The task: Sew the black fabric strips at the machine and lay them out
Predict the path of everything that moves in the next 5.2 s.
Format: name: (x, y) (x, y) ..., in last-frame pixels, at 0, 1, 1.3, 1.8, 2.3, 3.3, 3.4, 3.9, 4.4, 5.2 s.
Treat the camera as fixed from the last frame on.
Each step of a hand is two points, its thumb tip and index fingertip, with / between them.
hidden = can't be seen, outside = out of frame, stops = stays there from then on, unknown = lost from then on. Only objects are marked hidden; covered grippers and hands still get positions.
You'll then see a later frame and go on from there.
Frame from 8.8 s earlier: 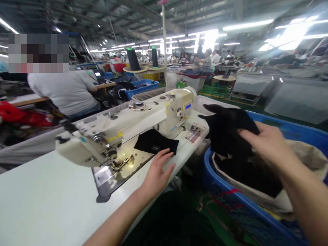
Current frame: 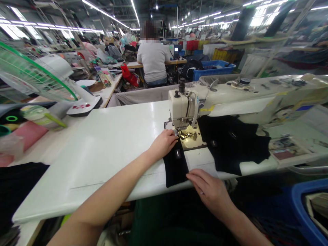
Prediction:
black labeled fabric strip: (176, 161) (177, 158) (177, 156) (175, 150) (175, 146) (173, 137) (173, 136) (169, 130) (167, 126) (165, 123)
black labeled fabric strip: (235, 139) (235, 139) (235, 139) (235, 139) (235, 139) (235, 139) (235, 139) (235, 134) (233, 140) (229, 153)
left hand: (178, 140)/(178, 141) (178, 138)/(179, 138) (177, 138)/(180, 138) (183, 159)/(187, 152) (183, 164)/(187, 157) (182, 162)/(184, 157) (182, 161)/(184, 155) (179, 152)/(181, 146) (178, 143)/(179, 141) (177, 139)/(179, 136)
right hand: (196, 180)/(186, 176) (195, 176)/(189, 175) (195, 175)/(189, 174) (200, 182)/(189, 174) (199, 180)/(189, 174) (208, 150)/(203, 145) (220, 144)/(218, 136) (248, 133)/(246, 134) unknown

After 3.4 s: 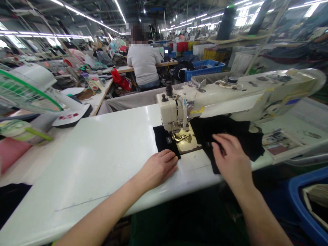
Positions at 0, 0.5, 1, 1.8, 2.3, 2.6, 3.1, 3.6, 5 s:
black labeled fabric strip: (166, 142) (162, 136) (160, 131) (157, 128) (136, 134) (135, 138) stops
black labeled fabric strip: (230, 132) (229, 134) (227, 141) (224, 155) (184, 162) (169, 203) (169, 168) (170, 172) (170, 165)
left hand: (177, 168)/(179, 161) (174, 158)/(176, 151) (172, 149)/(174, 145) (171, 144)/(173, 140) (154, 144)/(153, 153) (161, 147)/(173, 165) (158, 146)/(167, 146) (171, 144)/(170, 143) (171, 141)/(172, 141)
right hand: (214, 146)/(212, 138) (241, 133)/(239, 133) unknown

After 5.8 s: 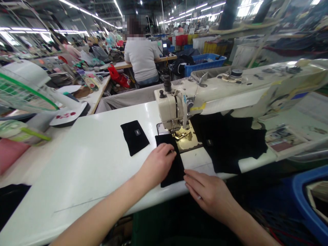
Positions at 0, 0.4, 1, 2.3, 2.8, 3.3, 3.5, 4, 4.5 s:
black labeled fabric strip: (171, 163) (169, 156) (167, 146) (158, 127) (157, 125) (146, 126) (129, 131) (131, 135) (131, 135)
black labeled fabric strip: (236, 139) (236, 139) (236, 139) (252, 175) (220, 179) (199, 181) (188, 185) (176, 173) (171, 165)
left hand: (173, 158)/(177, 156) (179, 190)/(184, 180) (180, 176)/(183, 167) (172, 145)/(174, 141) (170, 142)/(172, 138) (158, 143)/(159, 137) (152, 146)/(151, 145) (175, 146)/(176, 145) (170, 139)/(170, 137)
right hand: (192, 184)/(184, 180) (193, 184)/(184, 178) (214, 145)/(207, 136) (259, 158)/(259, 156) unknown

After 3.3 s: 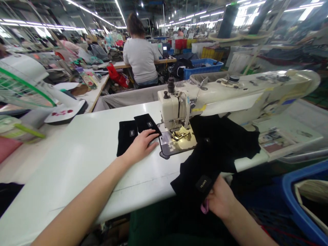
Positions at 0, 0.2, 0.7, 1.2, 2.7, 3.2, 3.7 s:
black labeled fabric strip: (147, 126) (131, 130) (132, 134) stops
black labeled fabric strip: (197, 179) (187, 183) (176, 172) (171, 164) (171, 162) (170, 155) (169, 149)
left hand: (158, 143)/(159, 136) (153, 144)/(152, 144) (176, 145)/(176, 144) (169, 139)/(169, 137) (169, 140)/(172, 137) (181, 191)/(185, 182) (181, 182)/(184, 175)
right hand: (196, 164)/(206, 181) (183, 170)/(197, 186) (189, 184)/(188, 188) (183, 182)/(182, 176) (191, 180)/(183, 178) (195, 186)/(184, 179) (195, 175)/(184, 171)

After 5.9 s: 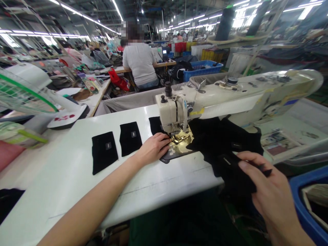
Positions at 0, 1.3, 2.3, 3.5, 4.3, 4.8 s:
black labeled fabric strip: (157, 130) (129, 135) stops
black labeled fabric strip: hidden (169, 172) (170, 169) (171, 167) (172, 167) (169, 156)
left hand: (170, 146)/(173, 142) (165, 146)/(164, 147) (170, 144)/(172, 144) (171, 143)/(173, 142) (172, 156)/(176, 154) (179, 188)/(184, 181)

